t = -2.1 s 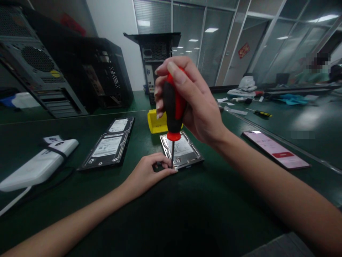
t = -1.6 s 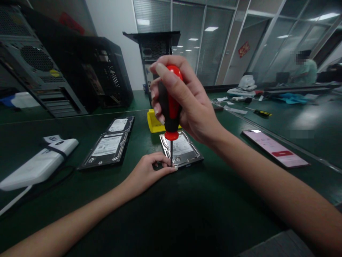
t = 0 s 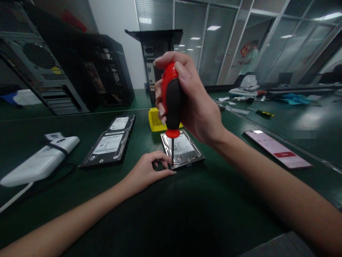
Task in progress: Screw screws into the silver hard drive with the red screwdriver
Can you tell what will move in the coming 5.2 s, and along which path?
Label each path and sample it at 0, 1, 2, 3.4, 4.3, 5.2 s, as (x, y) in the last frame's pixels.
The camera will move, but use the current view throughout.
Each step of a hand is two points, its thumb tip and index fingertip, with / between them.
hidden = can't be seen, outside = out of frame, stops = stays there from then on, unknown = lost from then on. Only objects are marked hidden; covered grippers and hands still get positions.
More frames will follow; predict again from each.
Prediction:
red and black screwdriver: (173, 112) (175, 111) (177, 113) (179, 113) stops
left hand: (163, 173)/(159, 170) (163, 173)/(159, 170) (161, 172)/(153, 148) (161, 172)/(159, 148) (163, 173)/(158, 167) (163, 173)/(160, 169)
right hand: (163, 74)/(148, 70) (166, 68)/(153, 68) (157, 72)/(158, 71) (159, 81)/(161, 73) (158, 81)/(159, 70) (151, 85)/(161, 75)

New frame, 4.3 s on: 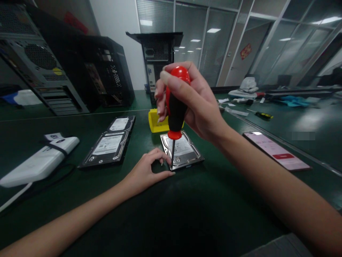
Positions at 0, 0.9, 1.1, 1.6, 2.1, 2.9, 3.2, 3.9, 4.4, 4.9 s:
right hand: (157, 83)/(158, 72) (150, 87)/(160, 77) (152, 86)/(159, 78) (169, 64)/(157, 78) (158, 66)/(157, 81) (167, 64)/(155, 76) (150, 78)/(156, 76) (166, 68)/(155, 79) (150, 89)/(156, 81) (173, 68)/(154, 83)

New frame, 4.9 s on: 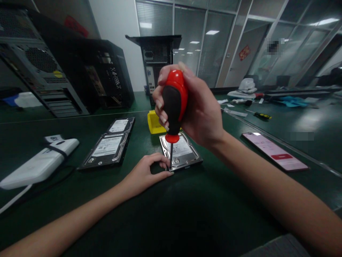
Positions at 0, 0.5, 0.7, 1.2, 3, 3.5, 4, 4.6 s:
red and black screwdriver: (173, 119) (172, 118) (173, 118) (171, 119) (166, 121) (163, 120) (175, 116) (201, 124)
right hand: (169, 73)/(151, 87) (168, 68)/(147, 85) (163, 76)/(145, 86) (165, 63)/(138, 88) (147, 80)/(145, 89) (147, 58)/(143, 88) (159, 84)/(150, 85) (188, 114)/(185, 103)

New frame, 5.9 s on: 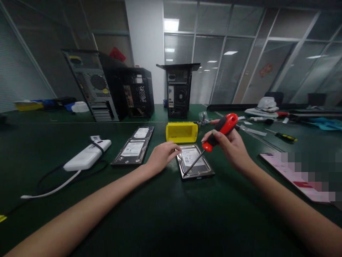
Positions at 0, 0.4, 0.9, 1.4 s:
red and black screwdriver: (213, 140) (253, 136) (242, 142) (241, 143)
left hand: (168, 154)/(169, 154) (196, 165)/(197, 165) (204, 173)/(203, 172) (203, 176)/(202, 175)
right hand: (201, 133)/(199, 125) (246, 111)/(235, 116) (230, 117)/(223, 124) (231, 116)/(222, 123)

